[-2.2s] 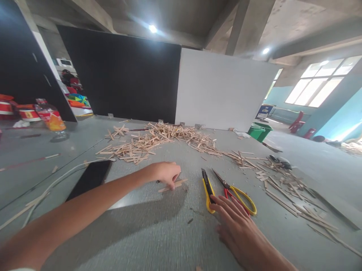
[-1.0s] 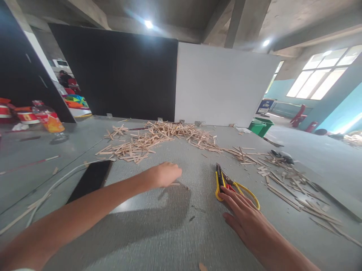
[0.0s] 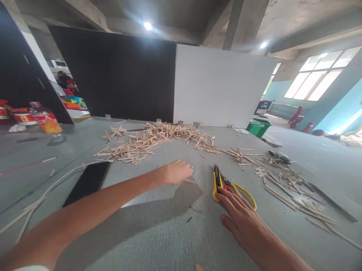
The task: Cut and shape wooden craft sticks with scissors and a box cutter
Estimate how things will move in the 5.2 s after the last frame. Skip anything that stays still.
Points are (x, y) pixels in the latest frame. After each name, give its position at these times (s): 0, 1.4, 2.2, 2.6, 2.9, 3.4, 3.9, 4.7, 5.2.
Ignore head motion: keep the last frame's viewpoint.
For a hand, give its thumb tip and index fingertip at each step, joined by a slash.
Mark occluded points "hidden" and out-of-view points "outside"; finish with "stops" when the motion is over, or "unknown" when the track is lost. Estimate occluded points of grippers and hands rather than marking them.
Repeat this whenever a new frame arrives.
yellow box cutter: (217, 183) (216, 183) (225, 177) stops
red and yellow scissors: (234, 191) (234, 191) (246, 192) stops
black pen: hidden hidden (209, 225) (230, 218) (227, 208) (229, 205) (230, 205) (230, 208) (231, 208)
wooden craft stick: (189, 181) (171, 152) (177, 162) (177, 162) (184, 168) (194, 196) stops
left hand: (187, 183)/(189, 176) (174, 155)/(173, 150) (217, 234)/(211, 215) (192, 183)/(192, 175) (188, 184)/(189, 174) unknown
right hand: (224, 212)/(215, 197) (223, 212)/(216, 197) (219, 230)/(206, 212) (223, 208)/(218, 206) (223, 206)/(217, 193) (226, 205)/(220, 190) stops

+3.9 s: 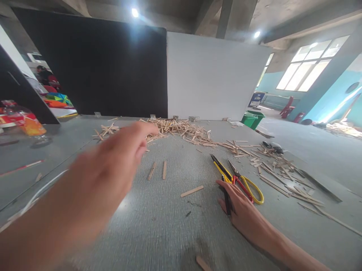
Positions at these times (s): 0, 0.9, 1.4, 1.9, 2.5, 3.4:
left hand: (151, 152)/(160, 147) (180, 150)/(166, 165) (181, 135)/(190, 133) (182, 164)/(180, 156) unknown

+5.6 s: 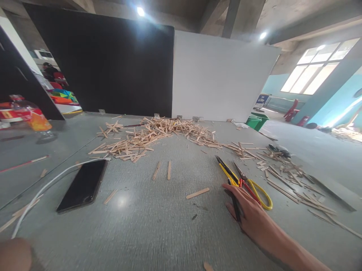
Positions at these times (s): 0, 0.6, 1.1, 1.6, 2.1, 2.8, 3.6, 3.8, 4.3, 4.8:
black pen: (234, 202) (259, 205) (231, 181) (221, 188) (222, 189) (232, 173) (229, 188) (230, 185) (224, 182) (223, 187)
right hand: (229, 201)/(224, 186) (239, 192)/(228, 187) (208, 175)/(210, 182) (197, 192)/(207, 198) (199, 192)/(211, 199) (220, 157)/(216, 171) (223, 175)/(207, 182) (222, 172)/(208, 181) (202, 187)/(207, 191) (199, 190)/(209, 199)

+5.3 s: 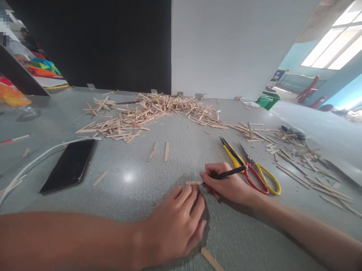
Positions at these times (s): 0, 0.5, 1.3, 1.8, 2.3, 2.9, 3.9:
black pen: (226, 174) (227, 174) (227, 174) (227, 174) (227, 173) (236, 167) (227, 175)
right hand: (200, 176)/(212, 187) (201, 175)/(214, 186) (199, 176)/(212, 186) (200, 176)/(213, 186) (200, 176)/(214, 186) (204, 167)/(217, 179) (200, 174)/(213, 185)

